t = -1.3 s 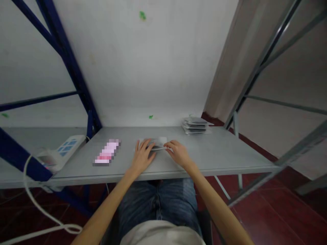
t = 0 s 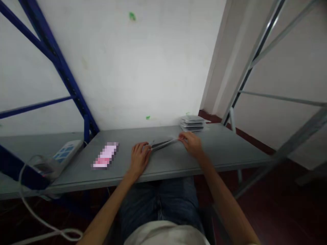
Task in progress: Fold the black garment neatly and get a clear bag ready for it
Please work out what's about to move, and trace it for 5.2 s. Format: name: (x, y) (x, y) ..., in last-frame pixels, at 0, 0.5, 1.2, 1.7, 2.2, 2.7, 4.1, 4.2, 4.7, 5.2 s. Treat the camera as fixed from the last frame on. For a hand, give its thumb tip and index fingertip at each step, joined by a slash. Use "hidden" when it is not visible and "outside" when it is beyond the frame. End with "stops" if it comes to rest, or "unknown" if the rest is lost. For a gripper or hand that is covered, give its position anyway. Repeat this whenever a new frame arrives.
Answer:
translucent plastic zip bag: (161, 142) (161, 142) (162, 143) (160, 144) (160, 144) (157, 146) (169, 142) (169, 141) (166, 142) (164, 140)
black garment: hidden hidden hidden (162, 145) (161, 149) (169, 149) (159, 150) stops
left hand: (151, 150)/(152, 148) (151, 150)/(152, 149) (150, 150)/(151, 148) (155, 154)/(155, 153) (162, 163)/(160, 145) (160, 161)/(157, 146) (151, 151)/(153, 148) (152, 152)/(154, 149) (153, 153)/(155, 151) (149, 149)/(150, 147)
right hand: (180, 138)/(179, 138) (182, 138)/(180, 137) (181, 138)/(179, 138) (166, 145)/(164, 142) (164, 151)/(160, 149) (179, 147)/(170, 145) (168, 155)/(169, 153) (164, 153)/(165, 152) (161, 150)/(162, 151) (183, 141)/(183, 141)

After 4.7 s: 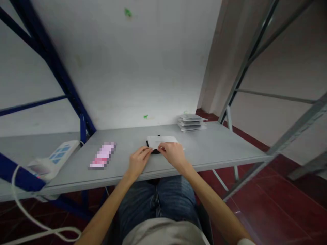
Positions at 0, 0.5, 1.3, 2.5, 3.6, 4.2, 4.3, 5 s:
translucent plastic zip bag: (163, 141) (161, 139) (194, 144) (217, 146) stops
black garment: (155, 150) (155, 150) (157, 144) (174, 142) (167, 144) (162, 144) (163, 144) (158, 145)
left hand: (151, 152)/(153, 150) (147, 148)/(148, 147) (153, 153)/(154, 147) (155, 155)/(154, 146) (151, 151)/(151, 144) (141, 145)/(138, 139) (141, 145)/(138, 140) (139, 152)/(141, 143)
right hand: (159, 149)/(159, 150) (180, 139)/(181, 140) (176, 145)/(179, 148) (177, 145)/(177, 142) (177, 140)/(180, 144) (144, 141)/(141, 136) (148, 142)/(145, 137) (177, 144)/(175, 140)

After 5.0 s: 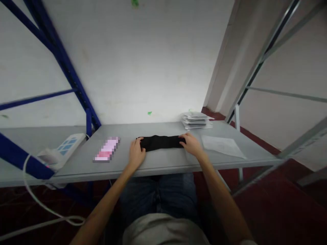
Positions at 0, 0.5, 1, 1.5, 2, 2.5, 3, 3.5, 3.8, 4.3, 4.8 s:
black garment: (161, 142) (162, 146) (161, 150) (161, 152) (161, 152) (163, 151) (165, 152) (161, 149) (160, 149) (159, 154) (159, 154)
left hand: (142, 149)/(144, 139) (144, 155)/(147, 154) (142, 159)/(138, 156) (141, 149)/(142, 141) (142, 149)/(142, 143) (154, 153)/(156, 151) (150, 140)/(150, 141) (156, 145)/(155, 138) (154, 146)/(154, 140) (155, 146)/(154, 139) (161, 148)/(159, 139)
right hand: (181, 142)/(179, 138) (183, 156)/(181, 155) (184, 160)/(185, 155) (183, 159)/(183, 154) (185, 154)/(184, 150) (188, 151)/(185, 146) (184, 141)/(182, 141) (167, 137)/(167, 131) (165, 145)/(168, 138) (167, 144)/(168, 136) (198, 121)/(200, 112)

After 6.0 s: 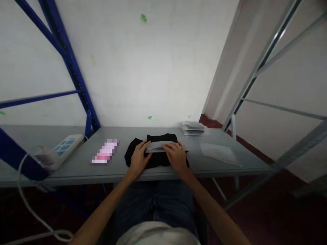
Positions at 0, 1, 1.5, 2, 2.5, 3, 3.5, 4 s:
translucent plastic zip bag: (158, 146) (153, 146) (153, 145) (164, 143) (161, 144) (161, 145) (158, 131) (143, 131)
black garment: hidden hidden hidden hidden (164, 148) (164, 150) (167, 141) (165, 143)
left hand: (150, 152)/(150, 142) (155, 154)/(157, 148) (156, 154)/(158, 153) (147, 148)/(149, 147) (152, 153)/(154, 150) (155, 154)/(156, 148) (139, 142)/(140, 141) (131, 136)/(130, 137)
right hand: (167, 152)/(160, 147) (164, 149)/(163, 149) (161, 152)/(161, 153) (183, 142)/(181, 141) (169, 151)/(165, 144) (168, 151)/(163, 147) (173, 145)/(164, 137) (176, 146)/(170, 137)

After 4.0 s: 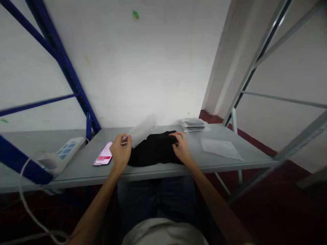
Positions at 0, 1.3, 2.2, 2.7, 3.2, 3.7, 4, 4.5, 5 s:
translucent plastic zip bag: (142, 131) (174, 143) (165, 134) (164, 138) (193, 131) (214, 143) stops
left hand: (130, 136)/(129, 137) (153, 147)/(152, 143) (147, 143)/(146, 143) (155, 148)/(157, 146) (155, 150)/(159, 143) (151, 150)/(152, 144) (152, 152)/(152, 146) (153, 157)/(152, 151) (153, 158)/(152, 151)
right hand: (176, 144)/(169, 135) (158, 146)/(157, 146) (182, 138)/(181, 130) (167, 147)/(164, 135) (194, 136)/(191, 132) (211, 150)/(215, 148) (209, 153)/(215, 150) (180, 142)/(183, 137) (174, 144)/(175, 142)

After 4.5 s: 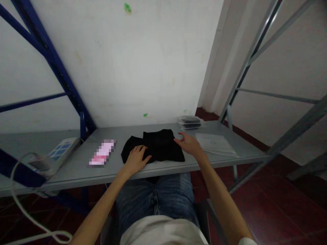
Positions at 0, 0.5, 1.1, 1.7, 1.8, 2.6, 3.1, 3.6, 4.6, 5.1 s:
black garment: (163, 139) (162, 139) (162, 139) (164, 139) (164, 139) (159, 142) (159, 142) (156, 142) (148, 143) (151, 143)
left hand: (150, 156)/(148, 150) (150, 156)/(149, 150) (150, 157)/(148, 150) (150, 156)/(148, 150) (150, 156)/(148, 150) (147, 152)/(143, 142) (147, 150)/(144, 143) (146, 151)/(143, 145) (129, 143)/(126, 139) (128, 139)/(128, 136)
right hand: (176, 140)/(179, 135) (170, 142)/(171, 140) (171, 143)/(172, 141) (175, 140)/(176, 139) (174, 140)/(174, 139) (174, 143)/(175, 140) (176, 142)/(176, 142) (170, 141)/(172, 136) (162, 143)/(161, 134) (177, 141)/(176, 136)

